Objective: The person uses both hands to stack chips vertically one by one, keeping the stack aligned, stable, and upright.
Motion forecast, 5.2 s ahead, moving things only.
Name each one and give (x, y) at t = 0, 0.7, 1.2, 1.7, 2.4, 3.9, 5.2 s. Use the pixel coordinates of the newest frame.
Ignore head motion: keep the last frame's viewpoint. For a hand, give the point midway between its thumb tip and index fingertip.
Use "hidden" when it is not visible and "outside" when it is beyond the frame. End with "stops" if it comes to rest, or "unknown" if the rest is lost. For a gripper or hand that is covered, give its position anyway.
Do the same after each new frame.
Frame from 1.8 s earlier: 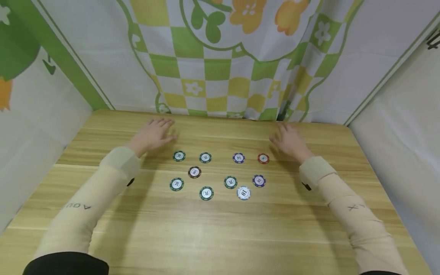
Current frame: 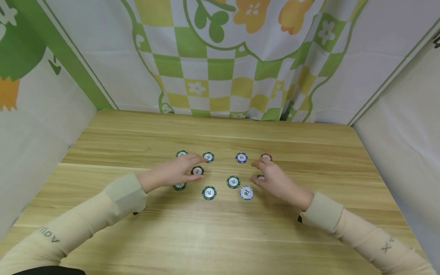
green poker chip: (209, 192) (209, 192) (209, 192) (210, 193) (211, 194) (219, 197) (219, 198)
white poker chip marked 10: (247, 192) (247, 192) (247, 192) (247, 193) (247, 193) (243, 194) (227, 193)
left hand: (200, 168) (209, 182) (208, 189) (206, 192) (207, 194) (215, 196) (216, 196)
right hand: (245, 171) (240, 183) (238, 187) (237, 190) (238, 191) (238, 187) (224, 187)

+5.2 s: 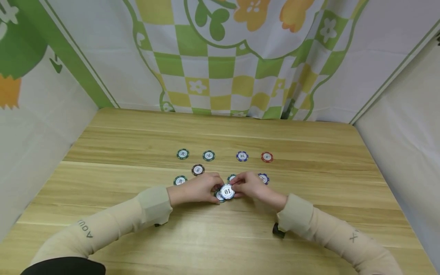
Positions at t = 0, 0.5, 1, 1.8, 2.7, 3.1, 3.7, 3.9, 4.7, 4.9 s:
green poker chip: (232, 179) (232, 179) (232, 179) (232, 179) (232, 179) (233, 181) (236, 184) (237, 184) (239, 193) (237, 195)
right hand: (224, 185) (222, 187) (220, 189) (221, 183) (226, 178) (227, 178) (229, 179) (230, 178) (232, 185) (230, 188)

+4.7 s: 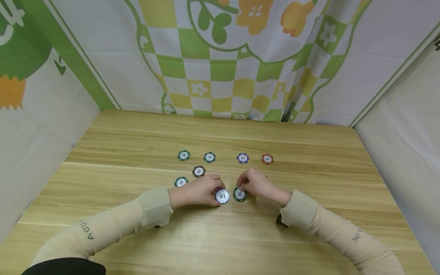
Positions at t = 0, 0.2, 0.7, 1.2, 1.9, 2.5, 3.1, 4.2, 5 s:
green poker chip: (240, 194) (238, 196) (231, 196) (224, 196) stops
right hand: (233, 187) (231, 189) (227, 190) (223, 191) (221, 191) (222, 191) (231, 189) (253, 180) (254, 180)

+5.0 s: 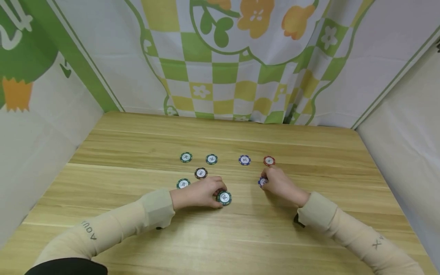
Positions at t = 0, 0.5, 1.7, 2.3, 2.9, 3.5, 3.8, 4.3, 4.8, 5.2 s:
blue poker chip: (263, 183) (262, 189) (236, 197) (230, 197) (226, 197) stops
right hand: (256, 182) (253, 183) (234, 192) (228, 191) (225, 193) (224, 193) (224, 194) (228, 185) (236, 172) (244, 166)

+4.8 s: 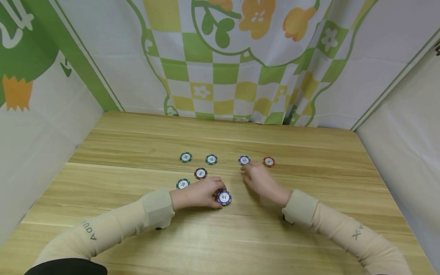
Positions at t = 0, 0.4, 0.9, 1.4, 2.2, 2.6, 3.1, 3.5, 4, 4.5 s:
red poker chip: (269, 162) (269, 162) hidden hidden (270, 166) (271, 174) (266, 180) (258, 185) (250, 189) (243, 191)
right hand: (236, 172) (245, 167) (252, 162) (256, 161) (260, 166) (262, 168) (259, 173) (252, 179) (245, 183) (238, 185)

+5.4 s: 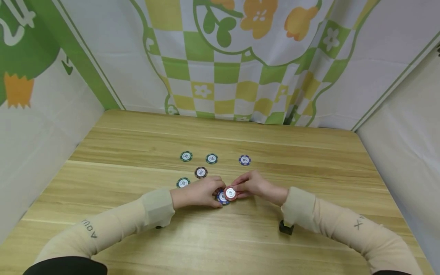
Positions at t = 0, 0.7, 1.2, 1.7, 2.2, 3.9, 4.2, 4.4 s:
right hand: (227, 187) (224, 190) (223, 191) (223, 191) (227, 177) (236, 163) (236, 166) (237, 167)

